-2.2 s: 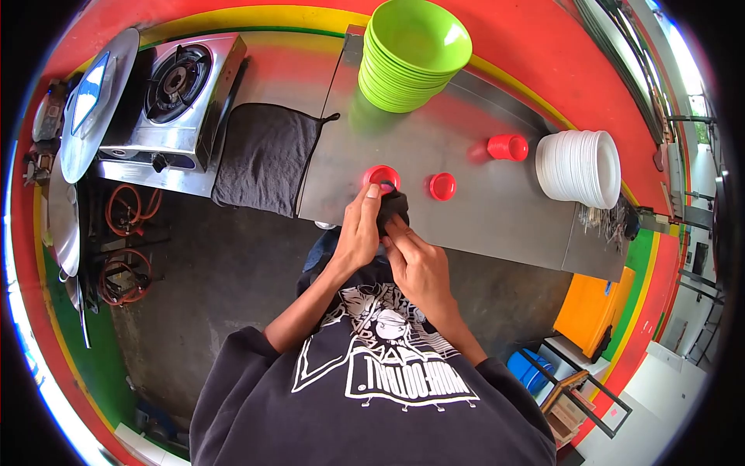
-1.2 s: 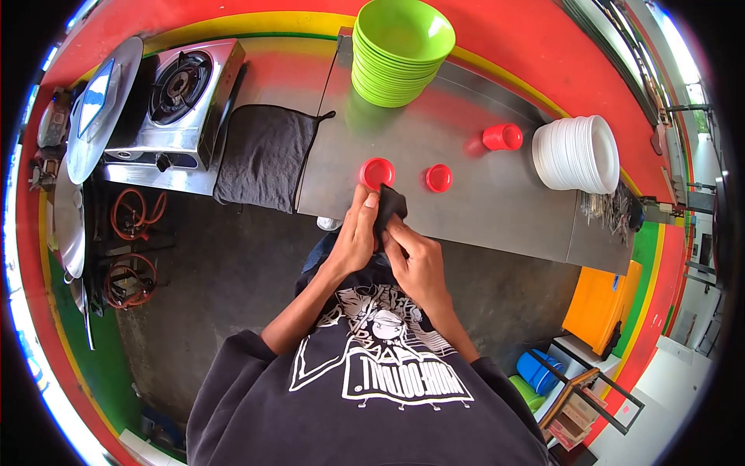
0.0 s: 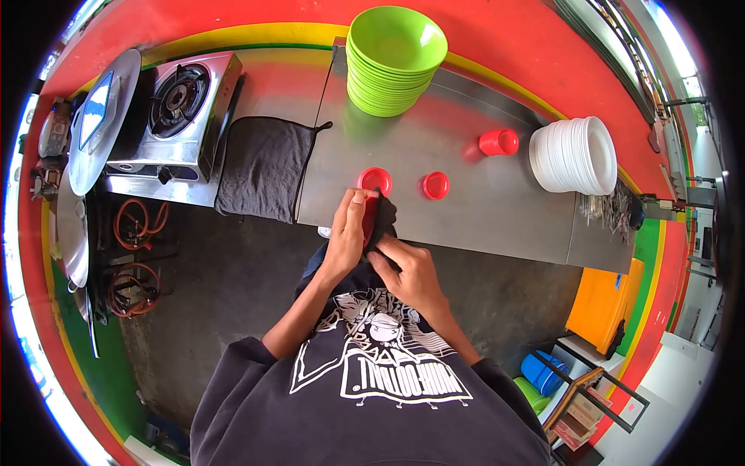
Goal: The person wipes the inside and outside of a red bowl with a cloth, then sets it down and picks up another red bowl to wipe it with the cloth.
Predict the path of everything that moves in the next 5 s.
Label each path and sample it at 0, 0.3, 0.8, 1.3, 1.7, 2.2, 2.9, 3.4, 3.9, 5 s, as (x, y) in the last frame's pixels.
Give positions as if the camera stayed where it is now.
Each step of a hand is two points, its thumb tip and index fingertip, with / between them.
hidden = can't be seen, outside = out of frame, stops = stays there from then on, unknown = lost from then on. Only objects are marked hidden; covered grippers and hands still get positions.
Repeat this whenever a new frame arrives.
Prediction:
small red bowl: (369, 218) (378, 222) (369, 226) (378, 221) (393, 226) (401, 229) (405, 240) (420, 232) (400, 244) (401, 228)
dark wiping cloth: (383, 219) (391, 222) (389, 218) (409, 230) (403, 235) (402, 242) (416, 244) (427, 242) (416, 239) (419, 231)
left hand: (357, 194)/(378, 197) (368, 206)/(380, 193) (352, 204)/(374, 203) (356, 197)/(388, 196) (393, 225)/(401, 216) (399, 226)/(402, 220) (399, 235)/(385, 233) (413, 235)/(409, 224) (403, 244)/(385, 235) (397, 232)/(390, 228)
right hand: (373, 255)/(375, 242) (382, 248)/(372, 231) (383, 258)/(384, 244) (414, 236)/(411, 225) (397, 236)/(395, 233) (391, 240)/(386, 231) (409, 245)/(414, 253) (427, 238)/(430, 247) (408, 251)/(415, 257) (416, 238)/(422, 248)

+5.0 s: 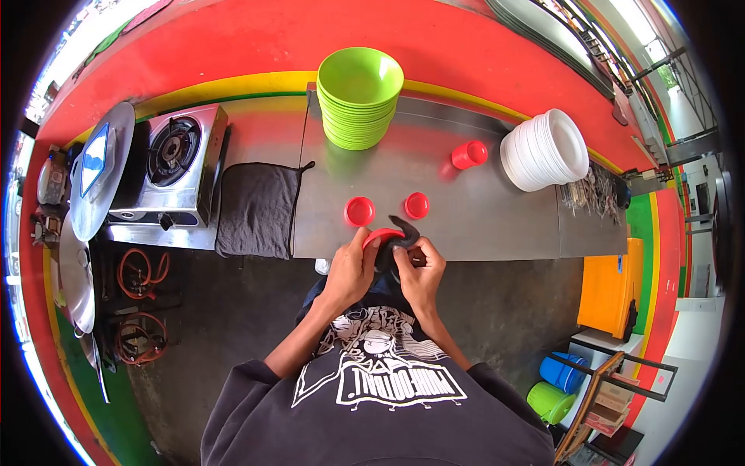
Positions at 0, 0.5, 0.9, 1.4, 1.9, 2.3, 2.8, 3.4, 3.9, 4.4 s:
small red bowl: (382, 239) (376, 241) (380, 230) (381, 232) (369, 228) (365, 234) (372, 227) (370, 236) (382, 244) (366, 235)
dark wiping cloth: (399, 240) (392, 235) (399, 232) (401, 223) (396, 220) (392, 229) (386, 232) (395, 237) (401, 234) (395, 243)
left hand: (379, 242)/(373, 241) (365, 245)/(359, 235) (375, 235)/(367, 232) (376, 239)/(369, 228) (361, 228)/(372, 217) (361, 227)/(372, 212) (365, 220)/(386, 217) (357, 214)/(376, 213) (364, 218)/(379, 214) (338, 209)/(352, 204)
right hand: (397, 246)/(404, 255) (392, 248)/(399, 247) (396, 239)/(404, 243) (397, 236)/(403, 233) (389, 238)/(394, 231) (387, 250)/(392, 242) (382, 243)/(386, 236) (392, 238)/(399, 227) (394, 241)/(392, 226) (408, 229)/(396, 224)

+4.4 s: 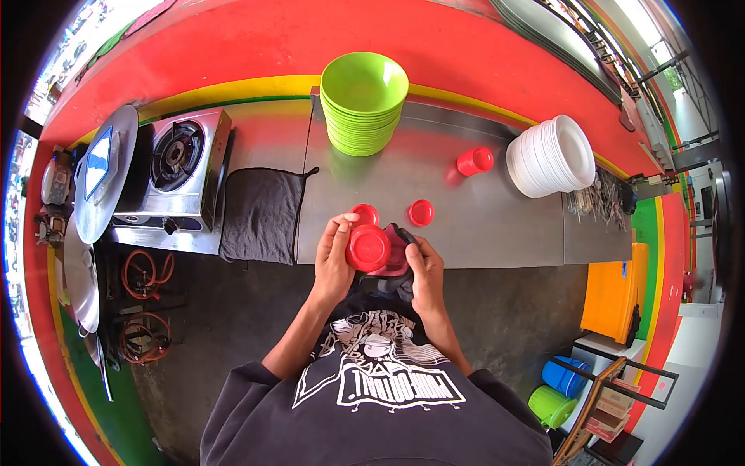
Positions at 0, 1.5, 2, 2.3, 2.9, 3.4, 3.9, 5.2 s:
small red bowl: (368, 248) (362, 255) (362, 247) (375, 255) (379, 243) (369, 231) (364, 223) (364, 219)
dark wiping cloth: (397, 256) (380, 256) (394, 275) (387, 286) (383, 278) (376, 263) (373, 255) (430, 252)
left hand: (340, 222)/(355, 216) (343, 226)/(347, 219) (330, 221)/(336, 215) (348, 230)/(351, 221) (367, 235)/(362, 229) (356, 229)/(351, 228) (352, 225)/(347, 228) (412, 221)/(408, 220)
right hand: (410, 243)/(399, 237) (387, 261)/(387, 244) (414, 254)/(405, 257) (404, 249)/(381, 263) (388, 252)/(383, 255) (377, 235)/(381, 244) (375, 224)/(379, 234) (451, 228)/(448, 231)

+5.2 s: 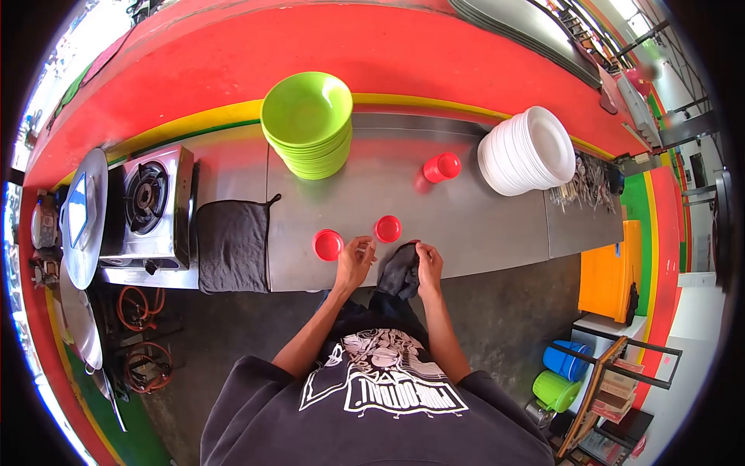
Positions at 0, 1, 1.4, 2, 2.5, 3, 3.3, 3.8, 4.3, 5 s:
small red bowl: (388, 228) (397, 231) (411, 258) (401, 258) (373, 274) (364, 276) (353, 281) (355, 295) (361, 302) (409, 326)
dark wiping cloth: (399, 270) (414, 264) (426, 274) (434, 269) (392, 273) (382, 289) (373, 297) (373, 298) (375, 311) (428, 340)
left hand: (373, 244)/(371, 242) (388, 233)/(382, 235) (399, 251)/(401, 259) (382, 244)/(405, 241) (350, 258)/(377, 261) (340, 268)/(369, 266) (328, 275)/(351, 268) (332, 283)/(367, 276) (340, 293)/(370, 293) (389, 323)/(416, 316)
right hand: (419, 244)/(417, 247) (414, 238)/(411, 230) (427, 260)/(424, 252) (430, 291)/(431, 266) (376, 312)/(378, 271) (369, 323)/(368, 277) (370, 328)/(361, 291) (366, 327)/(363, 289) (367, 344)/(365, 308) (416, 374)/(415, 334)

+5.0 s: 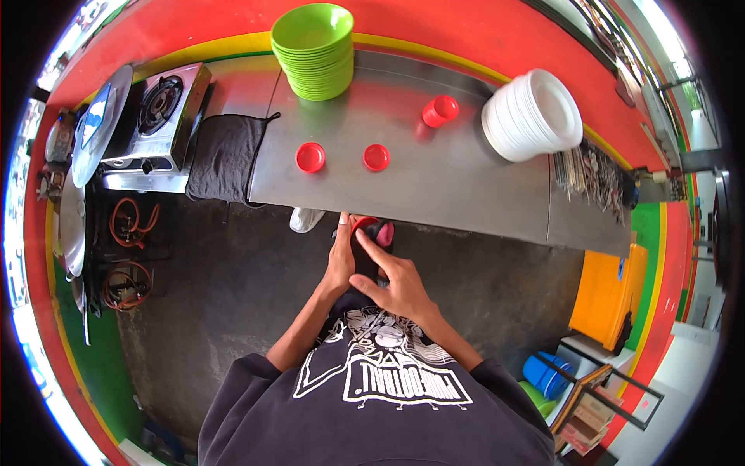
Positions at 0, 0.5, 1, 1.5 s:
small red bowl: (362, 228) (391, 277) (359, 289) (337, 285)
dark wiping cloth: (376, 240) (413, 296) (383, 303) (356, 295)
left hand: (339, 215)/(373, 222) (369, 270)/(395, 270) (328, 279)/(366, 274) (310, 270)/(347, 269)
right hand: (354, 279)/(363, 231) (403, 335)/(400, 295) (374, 337)/(374, 302) (345, 320)/(352, 288)

